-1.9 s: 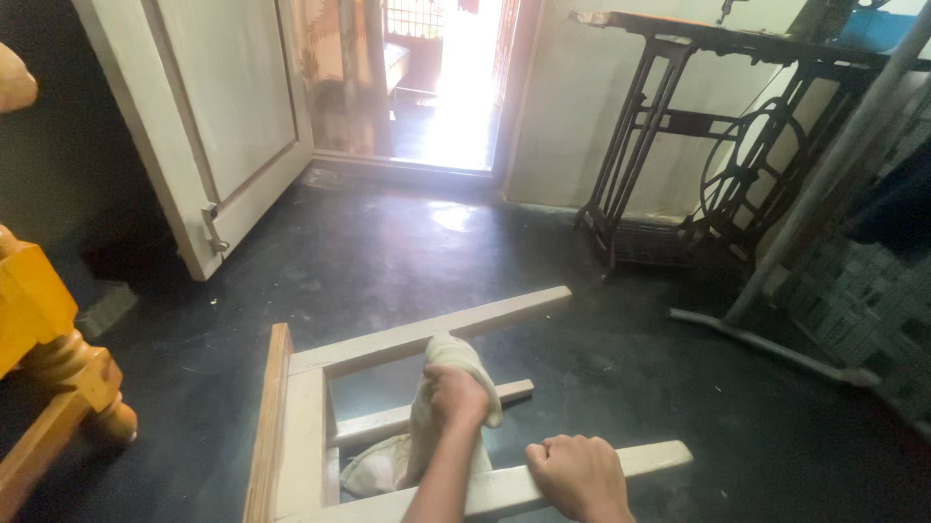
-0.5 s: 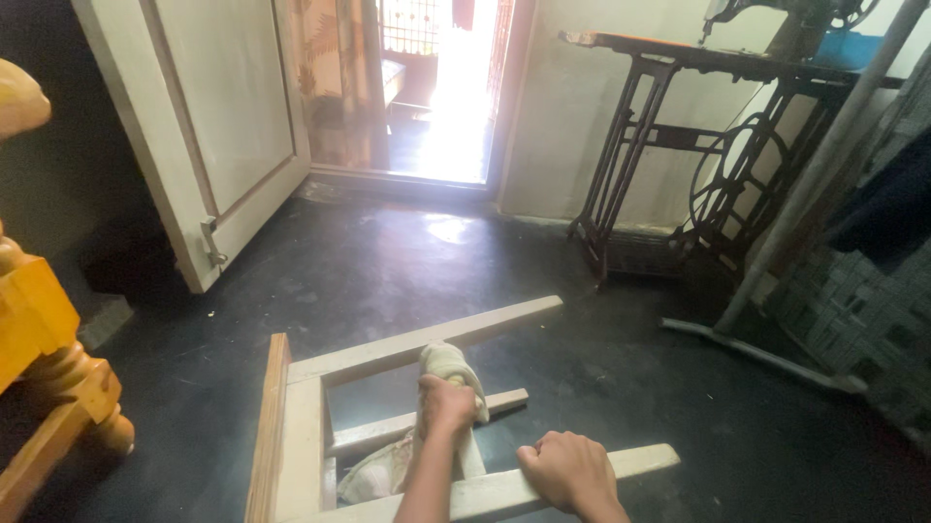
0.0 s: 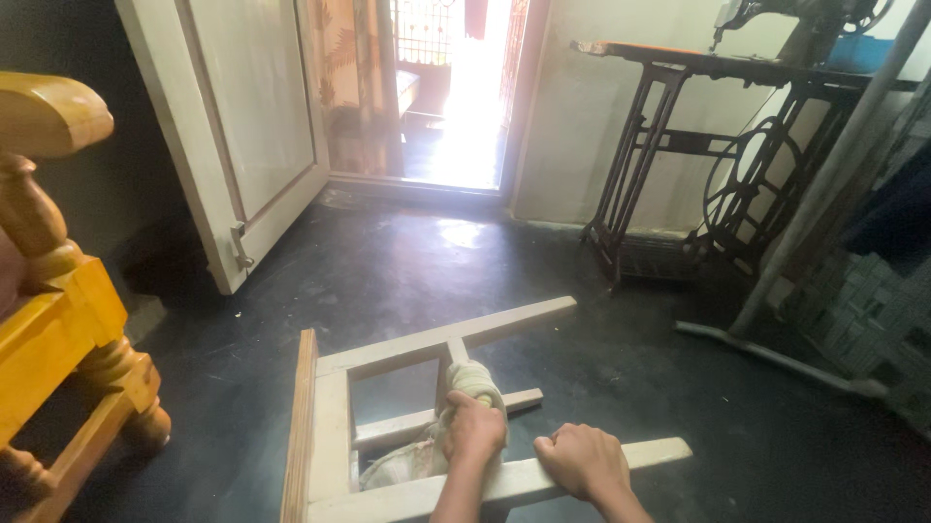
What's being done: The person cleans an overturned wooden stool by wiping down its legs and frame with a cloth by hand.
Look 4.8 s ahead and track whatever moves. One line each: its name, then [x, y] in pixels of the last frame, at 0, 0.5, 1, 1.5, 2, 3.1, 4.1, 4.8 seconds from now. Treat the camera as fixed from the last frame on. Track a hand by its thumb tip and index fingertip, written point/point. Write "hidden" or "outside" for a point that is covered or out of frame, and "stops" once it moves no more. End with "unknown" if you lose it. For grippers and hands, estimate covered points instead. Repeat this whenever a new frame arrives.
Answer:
pale cream cleaning cloth: [457, 418] [468, 418] [476, 424] [491, 468] outside outside [382, 506] [371, 516]
left hand: [488, 413]/[452, 402] [505, 431]/[458, 405] [491, 459]/[478, 413] [472, 510]/[489, 474] outside/[417, 520] [293, 440]/[286, 431] [322, 456]/[324, 434] [323, 438]/[320, 435]
right hand: [545, 443]/[557, 460] [551, 444]/[562, 463] [548, 444]/[556, 460] [548, 437]/[551, 454] [446, 483]/[446, 441] [453, 490]/[452, 474] [374, 507]/[377, 480] [362, 490]/[360, 474]

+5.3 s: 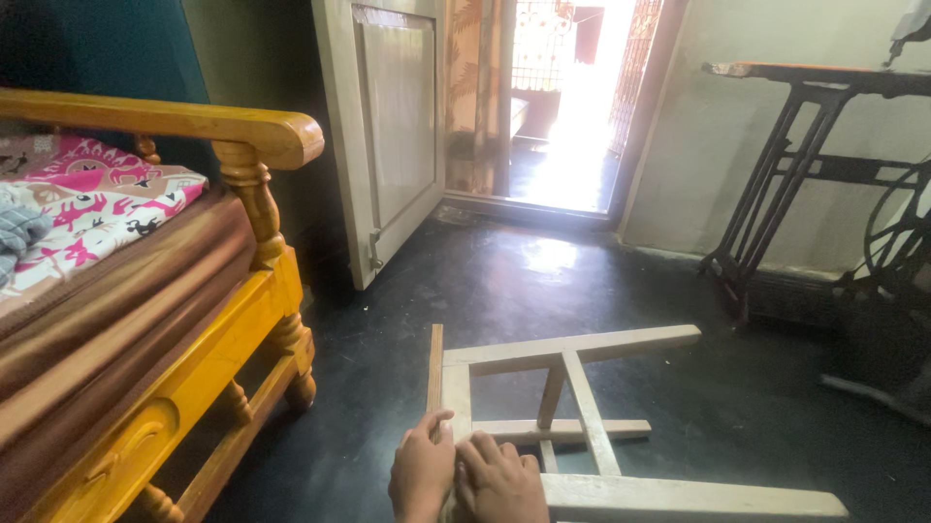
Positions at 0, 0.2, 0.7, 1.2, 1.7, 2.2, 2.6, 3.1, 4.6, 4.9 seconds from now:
pale cream cleaning cloth: [473, 497] [493, 491] [512, 486] [520, 479] [575, 479] [495, 474] [483, 474] [480, 422] [484, 432] [483, 430]
left hand: [444, 425]/[447, 416] [445, 425]/[449, 412] [448, 428]/[444, 414] [444, 432]/[445, 419] [442, 429]/[444, 417] [441, 418]/[443, 416] [444, 416]/[441, 415] [456, 424]/[442, 410] [449, 418]/[418, 416] [452, 423]/[418, 417]
right hand: [463, 472]/[465, 452] [506, 458]/[504, 441] [473, 481]/[488, 450] [489, 496]/[486, 475] [554, 503]/[569, 474] [456, 499]/[458, 486] [447, 446]/[449, 430] [447, 381]/[455, 367] [454, 441]/[450, 410] [452, 421]/[451, 376]

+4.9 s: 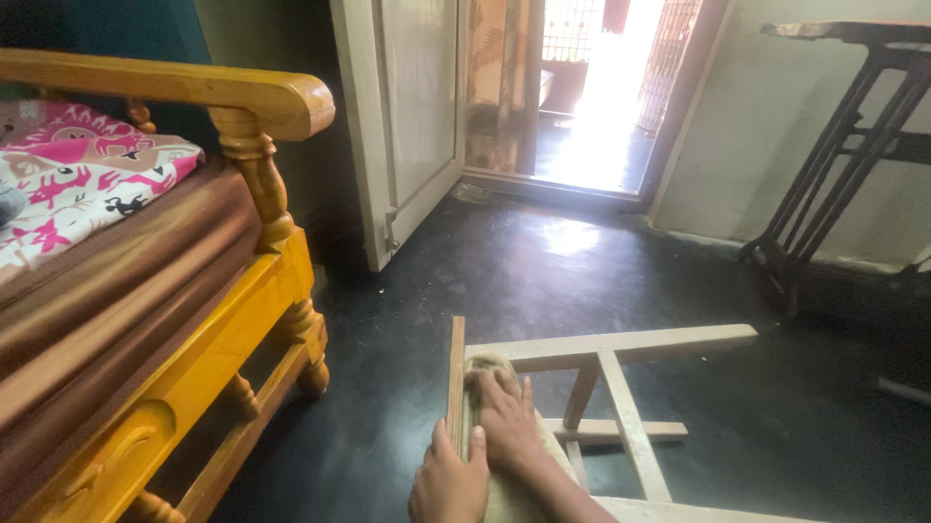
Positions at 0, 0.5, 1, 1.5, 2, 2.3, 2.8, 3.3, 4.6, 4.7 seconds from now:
pale cream cleaning cloth: [509, 436] [509, 417] [502, 422] [518, 471] [536, 493] [562, 496] [603, 500] [561, 511] [518, 515] [534, 517]
left hand: [478, 430]/[439, 419] [483, 443]/[438, 421] [468, 424]/[443, 424] [459, 416]/[447, 421] [460, 428]/[443, 416] [455, 432]/[438, 419] [462, 432]/[443, 420] [462, 435]/[439, 425] [466, 428]/[437, 426] [464, 427]/[440, 424]
right hand: [476, 425]/[475, 374] [480, 350]/[477, 326] [478, 388]/[477, 350] [476, 474]/[472, 433] outside/[483, 482] [550, 522]/[531, 484] outside/[574, 490] outside/[513, 491] [514, 522]/[526, 495] [534, 509]/[548, 488]

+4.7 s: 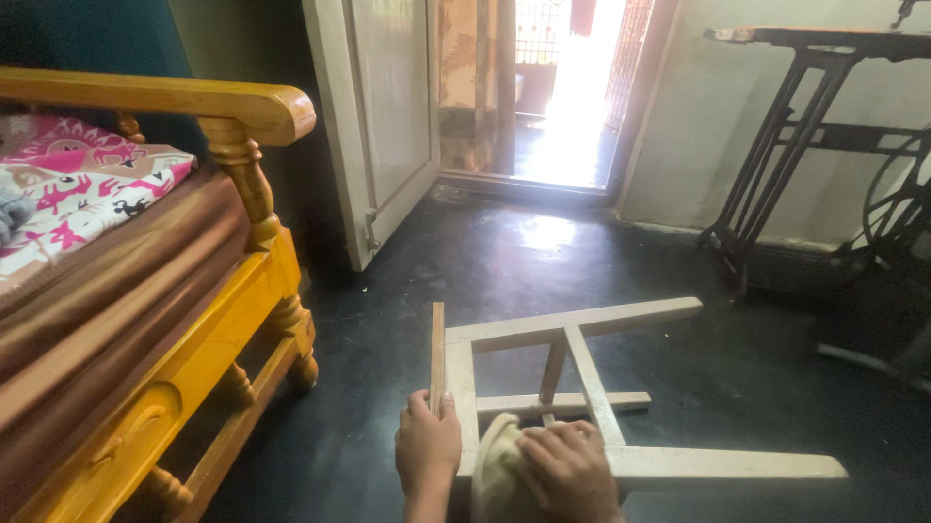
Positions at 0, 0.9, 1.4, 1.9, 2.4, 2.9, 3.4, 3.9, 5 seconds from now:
pale cream cleaning cloth: [509, 468] [483, 424] [477, 430] [498, 444] [481, 428] [488, 440] [483, 434] [483, 426] [729, 480]
left hand: [445, 396]/[423, 397] [459, 386]/[423, 365] [466, 389]/[435, 370] [438, 382]/[442, 381] [444, 414]/[438, 356] [442, 431]/[433, 339] [443, 427]/[435, 338] [449, 394]/[441, 343] [444, 406]/[447, 404]
right hand: [509, 461]/[521, 443] [456, 355]/[452, 355] [463, 416]/[454, 395] [468, 441]/[462, 417] [461, 348]/[460, 337] [476, 426]/[472, 414] [469, 413]/[461, 413] [450, 377]/[446, 361] [866, 452]/[867, 425]

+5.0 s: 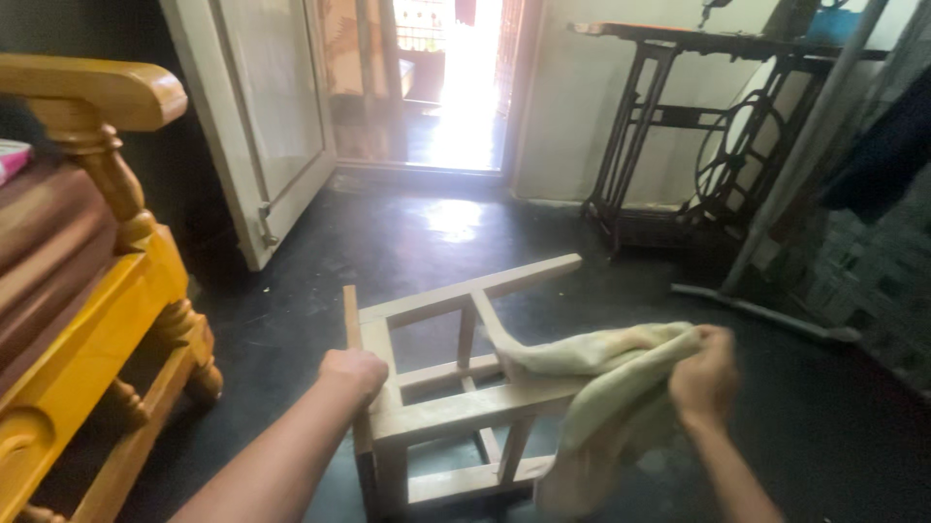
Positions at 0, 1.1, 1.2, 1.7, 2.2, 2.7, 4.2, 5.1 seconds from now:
pale cream cleaning cloth: [611, 400] [637, 410] [626, 404] [589, 394] [579, 397] [640, 390] [482, 411] [493, 413]
left hand: [364, 389]/[367, 387] [477, 435]/[496, 370] [477, 440]/[495, 372] [472, 412]/[492, 371] [479, 413]/[490, 371] [471, 415]/[493, 369] [467, 380]/[477, 392] [476, 363]/[490, 369]
right hand: [697, 355]/[697, 336] [620, 351]/[627, 357] [587, 363]/[592, 362] [588, 368]/[593, 360] [522, 385]/[537, 372] [629, 356]/[630, 361] [527, 374]/[523, 377] [526, 380]/[500, 387]

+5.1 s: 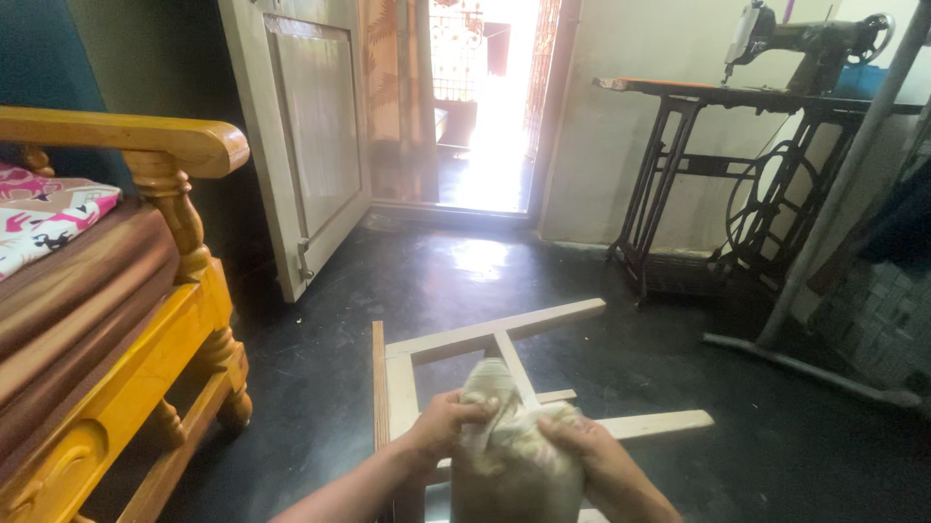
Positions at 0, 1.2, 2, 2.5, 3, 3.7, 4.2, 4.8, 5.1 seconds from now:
pale cream cleaning cloth: [512, 450] [519, 466] [511, 448] [504, 465] [543, 469] [566, 457] [561, 446] [513, 454] [516, 461]
left hand: [497, 399]/[510, 406] [500, 415]/[490, 420] [516, 385]/[506, 409] [522, 415]/[498, 390] [516, 430]/[518, 418] [542, 496]/[540, 472] [497, 428]/[493, 425] [508, 399]/[515, 389] [512, 410]/[522, 394]
right hand: [545, 419]/[520, 425] [550, 433]/[551, 434] [499, 447]/[513, 451] [528, 434]/[512, 431] [542, 422]/[534, 433] [582, 390]/[555, 406] [611, 377]/[586, 392] [560, 422]/[565, 407] [546, 443]/[552, 421]

